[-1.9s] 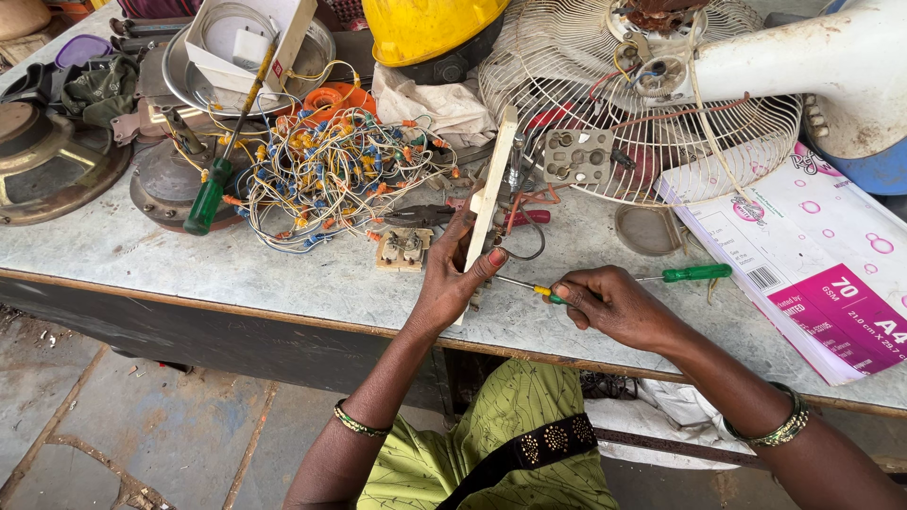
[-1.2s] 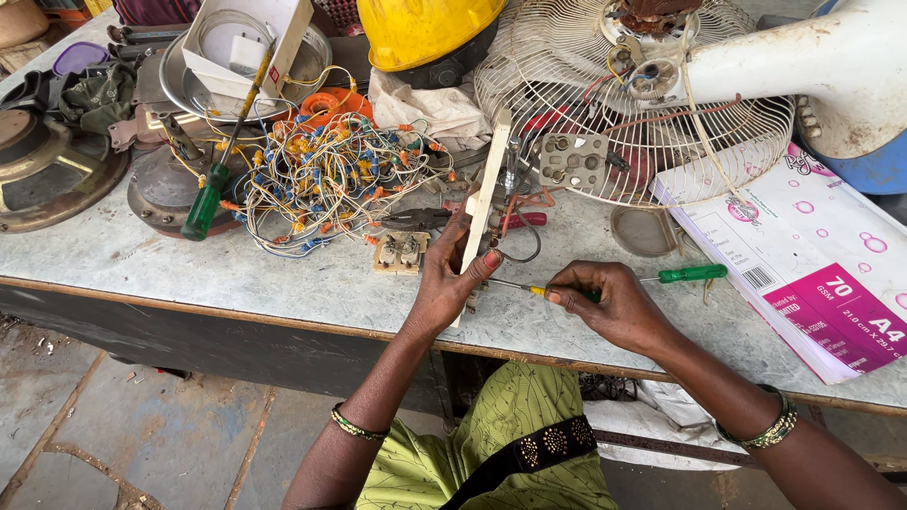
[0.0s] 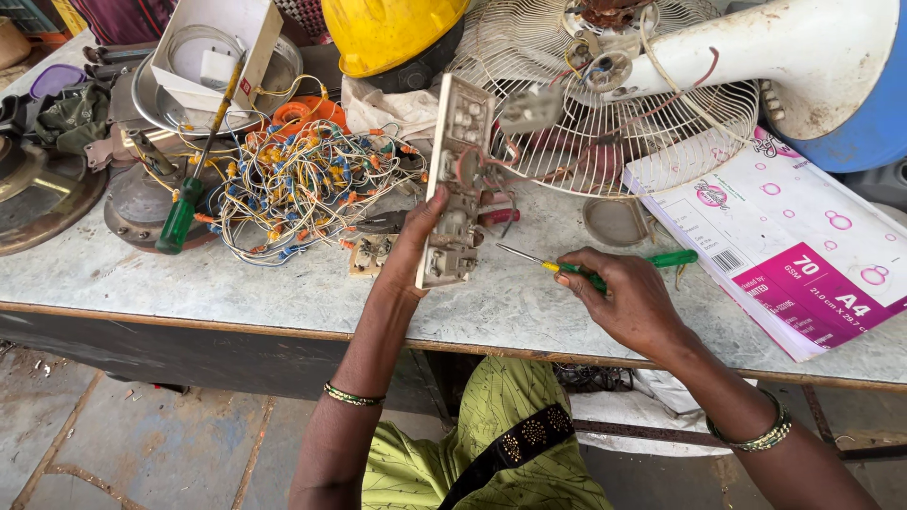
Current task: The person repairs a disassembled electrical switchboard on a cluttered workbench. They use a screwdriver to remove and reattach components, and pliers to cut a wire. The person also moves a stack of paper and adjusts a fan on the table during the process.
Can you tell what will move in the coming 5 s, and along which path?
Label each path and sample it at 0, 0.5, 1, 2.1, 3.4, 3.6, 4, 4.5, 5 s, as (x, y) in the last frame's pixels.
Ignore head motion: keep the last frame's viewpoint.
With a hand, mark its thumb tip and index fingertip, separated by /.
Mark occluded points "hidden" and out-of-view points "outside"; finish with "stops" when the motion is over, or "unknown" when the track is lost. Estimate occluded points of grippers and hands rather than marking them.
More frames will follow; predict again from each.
white electrical switchboard: (458, 181) (444, 185) (448, 186) (455, 191) (454, 189) (453, 189) (443, 186) (440, 178) (433, 177)
green screwdriver with yellow collar: (558, 268) (530, 294) (525, 292) (513, 296) (519, 289) (518, 292) (506, 291) (508, 278) (512, 281)
left hand: (449, 191)/(485, 193) (410, 191)/(467, 183) (429, 197)/(470, 195) (451, 201)/(473, 208) (458, 206)/(468, 201) (453, 204)/(471, 205) (423, 190)/(458, 195) (423, 189)/(458, 190) (429, 196)/(454, 194)
right hand: (562, 283)/(563, 266) (536, 311)/(526, 289) (526, 305)/(522, 287) (527, 303)/(534, 284) (518, 297)/(526, 305) (522, 300)/(540, 315) (517, 301)/(521, 282) (513, 294)/(515, 274) (516, 282)/(526, 307)

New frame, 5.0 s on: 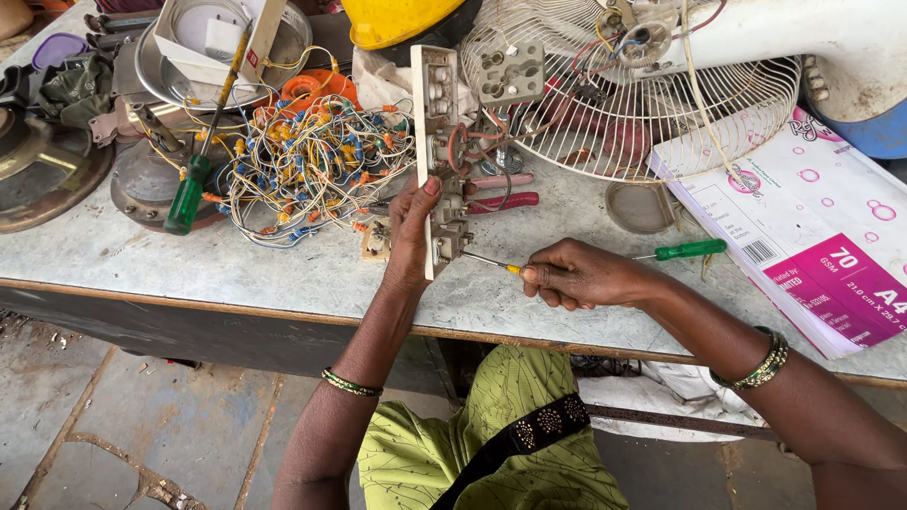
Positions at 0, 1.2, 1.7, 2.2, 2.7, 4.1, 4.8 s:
white electrical switchboard: (439, 160) (437, 168) (446, 161) (449, 149) (443, 147) (462, 158) (448, 151)
green screwdriver with yellow collar: (522, 271) (556, 278) (548, 260) (542, 242) (544, 249) (542, 242) (554, 241)
small beige switch module: (449, 245) (463, 259) (464, 248) (462, 235) (464, 235) (471, 240) (463, 237)
left hand: (436, 181)/(461, 179) (437, 200)/(462, 176) (442, 178)/(470, 167) (446, 164)/(474, 162) (441, 171)/(467, 163) (473, 182)/(460, 151) (435, 163)/(469, 168)
right hand: (527, 272)/(536, 297) (566, 268)/(551, 281) (555, 278)/(563, 257) (549, 252)/(549, 249) (550, 256)/(553, 259) (546, 262)/(544, 243) (556, 254)/(550, 241)

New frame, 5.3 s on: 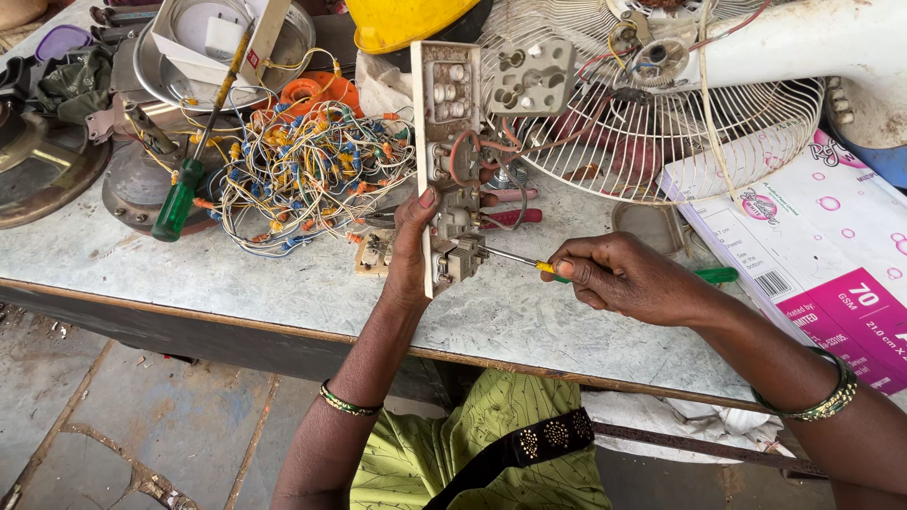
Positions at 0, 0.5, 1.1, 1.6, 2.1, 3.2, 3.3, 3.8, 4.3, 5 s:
white electrical switchboard: (448, 164) (467, 170) (474, 172) (476, 177) (473, 178) (454, 168) (464, 169) (483, 175) (430, 168) (443, 210)
green screwdriver with yellow collar: (553, 269) (554, 276) (554, 273) (546, 267) (551, 261) (561, 259) stops
small beige switch module: (461, 261) (468, 266) (473, 265) (470, 261) (474, 260) (473, 260) (478, 262) (493, 272) (567, 248) (555, 257)
left hand: (429, 190)/(471, 174) (457, 208)/(476, 192) (467, 214)/(483, 196) (476, 207)/(484, 187) (475, 212)/(479, 193) (438, 182)/(480, 179) (447, 186)/(486, 185) (474, 200)/(510, 195) (414, 179)/(455, 175) (412, 188)/(418, 172)
right hand: (563, 268)/(551, 286) (561, 268)/(547, 291) (562, 270)/(550, 290) (546, 283)/(550, 262) (556, 269)/(548, 261) (549, 272)/(563, 242) (520, 286)/(528, 250) (503, 297)/(500, 259) (572, 238)/(551, 219) (561, 250)/(543, 230)

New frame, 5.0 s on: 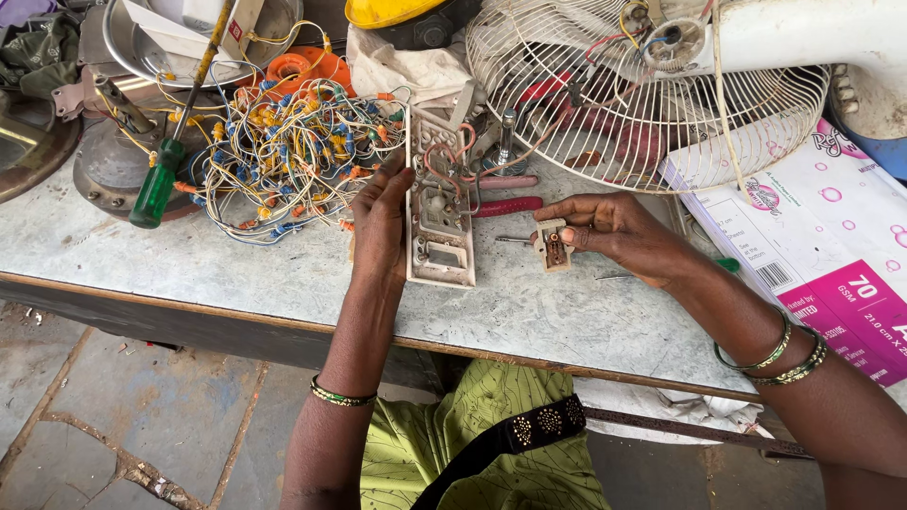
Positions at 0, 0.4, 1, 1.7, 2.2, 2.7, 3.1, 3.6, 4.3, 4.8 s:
green screwdriver with yellow collar: (561, 242) (561, 242) (568, 242) (584, 229) stops
small beige switch module: (554, 245) (572, 238) (516, 258) (521, 252) (533, 252) (526, 264) (528, 263) (525, 257) (515, 262) (522, 255)
left hand: (404, 171)/(410, 154) (410, 164)/(391, 135) (432, 181)/(418, 161) (432, 203)/(432, 186) (537, 279)/(532, 220) (528, 293)/(531, 238) (534, 290)/(530, 241) (512, 276)/(470, 297) (498, 274)/(510, 238) (495, 264)/(502, 262)
right hand: (561, 239)/(542, 217) (579, 223)/(564, 208) (580, 248)/(575, 229) (536, 267)/(512, 240) (534, 282)/(548, 242) (546, 280)/(531, 246) (542, 269)/(541, 246) (573, 240)/(550, 225) (561, 275)/(547, 253) (549, 276)/(540, 236)

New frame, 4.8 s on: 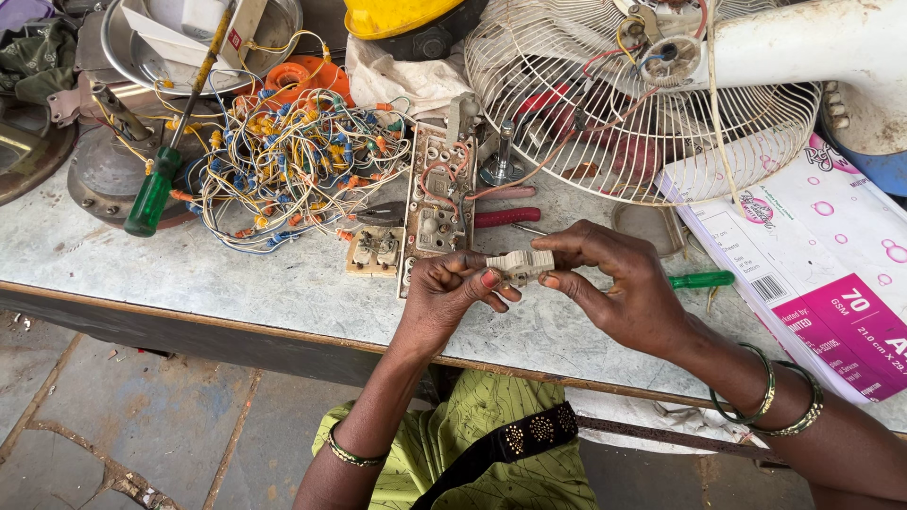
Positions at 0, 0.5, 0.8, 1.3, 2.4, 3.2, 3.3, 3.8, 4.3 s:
green screwdriver with yellow collar: (575, 241) (575, 241) (575, 241) (575, 241) (575, 241) (590, 253) (600, 239) (567, 301) (561, 313)
small beige switch module: (520, 266) (521, 281) (521, 293) (521, 303) (517, 290) (528, 284) (527, 280) (472, 256) (472, 268)
slim green screwdriver: (680, 282) (680, 282) (680, 282) (680, 282) (686, 290) (695, 301) stops
left hand: (494, 275)/(501, 273) (471, 255)/(496, 265) (477, 262)/(522, 267) (506, 289)/(531, 265) (547, 314)/(538, 279) (542, 312)/(538, 249) (536, 309)/(532, 247) (457, 232)/(489, 234) (456, 229)/(486, 243)
right hand: (547, 288)/(538, 248) (554, 283)/(536, 256) (552, 291)/(530, 265) (548, 296)/(524, 270) (698, 302)/(686, 285) (595, 255)/(592, 235) (602, 253)/(607, 234) (562, 309)/(556, 286) (582, 325)/(559, 288)

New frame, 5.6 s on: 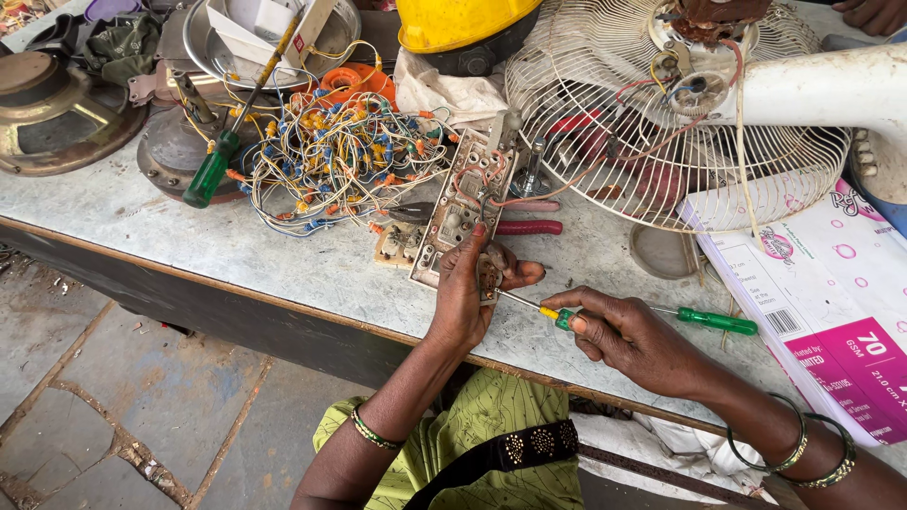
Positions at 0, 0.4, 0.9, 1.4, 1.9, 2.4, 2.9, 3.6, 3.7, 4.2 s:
green screwdriver with yellow collar: (558, 316) (565, 305) (579, 282) (580, 286) (578, 296) (579, 288) (634, 273) (625, 290) (629, 297) (608, 290)
small beige switch module: (488, 276) (494, 248) (501, 244) (503, 252) (507, 270) (502, 253) (501, 265) (535, 290) (534, 294) (505, 268)
left hand: (477, 227)/(500, 262) (482, 203)/(498, 222) (494, 194)/(520, 211) (502, 200)/(522, 232) (522, 221)/(530, 257) (497, 197)/(522, 218) (482, 203)/(543, 217) (510, 223)/(582, 260) (509, 226)/(587, 292) (480, 197)/(563, 237)
right hand: (568, 322)/(545, 309) (559, 325)/(551, 305) (580, 306)/(570, 271) (574, 309)/(567, 275) (571, 320)/(564, 291) (572, 310)/(565, 281) (614, 286)/(626, 257) (608, 306)/(609, 272) (607, 312)/(613, 279) (603, 307)/(600, 278)

